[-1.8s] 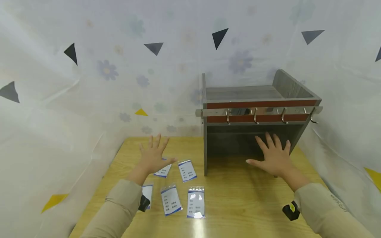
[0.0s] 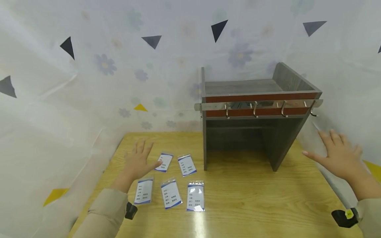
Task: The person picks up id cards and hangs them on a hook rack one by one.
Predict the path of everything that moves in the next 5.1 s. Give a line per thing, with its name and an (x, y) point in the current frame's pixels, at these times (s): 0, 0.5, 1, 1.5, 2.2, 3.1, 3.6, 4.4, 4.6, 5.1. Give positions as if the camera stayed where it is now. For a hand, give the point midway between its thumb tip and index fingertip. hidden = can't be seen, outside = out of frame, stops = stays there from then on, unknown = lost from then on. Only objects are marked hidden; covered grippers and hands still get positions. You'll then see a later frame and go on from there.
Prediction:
left hand: (159, 152) (153, 155) (150, 159) (147, 164) (146, 171) (143, 180) (143, 184) (147, 184) stops
right hand: (313, 140) (326, 125) (330, 112) (327, 100) (324, 91) (319, 89) stops

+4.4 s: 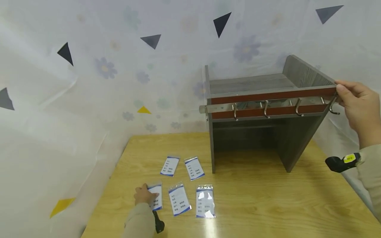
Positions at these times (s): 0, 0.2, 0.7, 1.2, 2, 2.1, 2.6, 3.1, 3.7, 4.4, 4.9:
white and blue ID card in clear sleeve: (154, 197) (155, 197) (156, 199) (154, 201) (154, 189) (155, 187) (160, 180) (168, 175) (175, 168) (184, 162) (190, 159)
left hand: (153, 190) (154, 190) (154, 192) (147, 190) (147, 176) (148, 174) (153, 167) (161, 162) (168, 155) (175, 147) (181, 143)

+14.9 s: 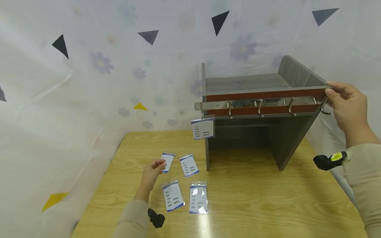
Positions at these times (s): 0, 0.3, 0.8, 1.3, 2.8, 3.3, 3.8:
left hand: (167, 163) (168, 168) (167, 175) (168, 181) (170, 186) (169, 188) (164, 182)

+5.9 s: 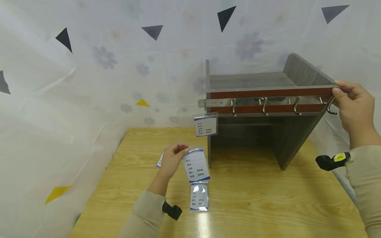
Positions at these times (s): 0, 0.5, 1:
white and blue ID card in clear sleeve: (196, 165) (202, 161) (206, 156)
left hand: (190, 148) (198, 144) (204, 140)

